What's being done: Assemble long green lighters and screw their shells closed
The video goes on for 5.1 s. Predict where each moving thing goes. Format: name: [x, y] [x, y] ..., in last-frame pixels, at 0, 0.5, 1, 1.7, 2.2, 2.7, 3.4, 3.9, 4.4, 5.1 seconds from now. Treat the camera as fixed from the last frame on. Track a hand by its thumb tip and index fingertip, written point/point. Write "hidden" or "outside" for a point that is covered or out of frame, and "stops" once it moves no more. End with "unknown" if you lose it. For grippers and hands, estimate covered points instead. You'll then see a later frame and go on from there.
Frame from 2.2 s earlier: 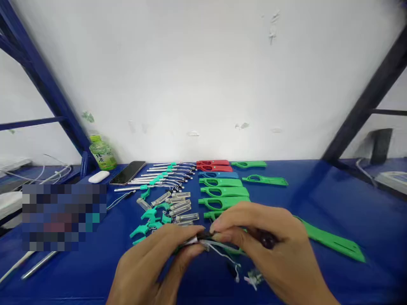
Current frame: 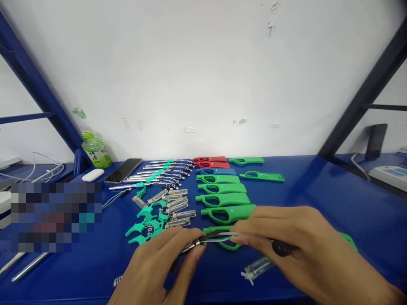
metal nozzle tube with teal collar and wires: [192, 244] [196, 248] [199, 253] [198, 254] [200, 251] [208, 247] [212, 247] [204, 248] stops
small screwdriver with red and purple handle: [280, 247] [273, 242] [270, 242] [267, 242] [266, 250] [264, 248] [265, 254] [261, 250] [253, 256] [253, 249]
left hand: [199, 250]/[201, 231] [205, 254]/[208, 236] [204, 251]/[213, 247] [210, 255]/[216, 236] [204, 250]/[216, 242] [206, 251]/[214, 237] [205, 251]/[216, 250] [203, 253]/[214, 237] [196, 257]/[208, 234] [202, 254]/[210, 235]
right hand: [238, 235]/[236, 251] [236, 235]/[238, 257] [230, 243]/[242, 258] [232, 240]/[241, 264] [232, 242]/[217, 251] [231, 244]/[228, 258] [234, 241]/[224, 252] [230, 238]/[228, 257] [236, 247]/[219, 261] [239, 246]/[229, 263]

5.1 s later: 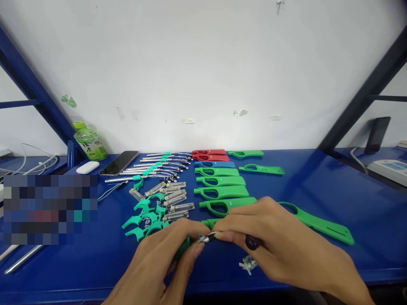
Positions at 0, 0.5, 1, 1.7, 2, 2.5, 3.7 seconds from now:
metal nozzle tube with teal collar and wires: [200, 240] [206, 244] [202, 242] [203, 236] [202, 235] [182, 214] [147, 164]
small screwdriver with red and purple handle: [252, 241] [257, 241] [260, 241] [251, 256] [250, 250] [293, 207] [297, 187]
left hand: [200, 247]/[208, 228] [200, 248]/[211, 238] [202, 249]/[209, 233] [200, 244]/[210, 221] [195, 244]/[211, 221] [183, 216]/[187, 209] [158, 166]/[158, 159]
right hand: [238, 238]/[227, 255] [229, 236]/[230, 255] [219, 239]/[220, 251] [222, 235]/[221, 255] [211, 234]/[215, 244] [248, 201]/[239, 187] [256, 174]/[251, 182]

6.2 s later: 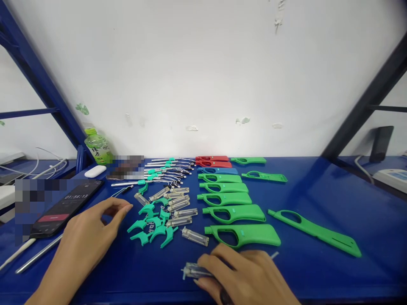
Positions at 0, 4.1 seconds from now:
small screwdriver with red and purple handle: [245, 280] [256, 184]
clear plastic fuel tank: [198, 271] [185, 249]
left hand: [125, 205]/[126, 210] [124, 204]/[127, 181]
right hand: [201, 273]/[202, 266] [255, 182]/[252, 173]

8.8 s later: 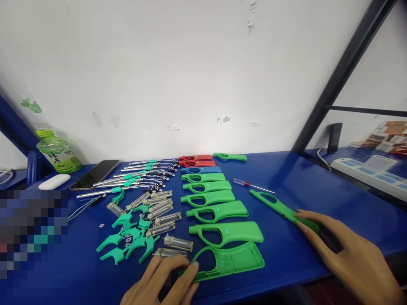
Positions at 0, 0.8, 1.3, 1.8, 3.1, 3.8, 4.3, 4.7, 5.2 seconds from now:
right hand: [303, 231]/[299, 217] [261, 187]/[255, 184] [253, 184]/[255, 188] [256, 186]/[255, 181] [256, 183]/[254, 185] [256, 189]/[254, 183] [256, 188]/[255, 183] [256, 187]/[255, 184] [257, 183]/[255, 185]

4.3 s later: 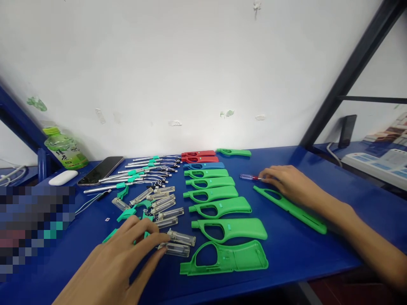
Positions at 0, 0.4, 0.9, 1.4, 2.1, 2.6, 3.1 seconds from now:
left hand: [162, 243]/[167, 235] [149, 248]/[156, 242] [159, 248]/[167, 246] [139, 240]/[144, 230] [124, 186]/[124, 177] [121, 190]/[120, 180] [125, 190]/[126, 181]

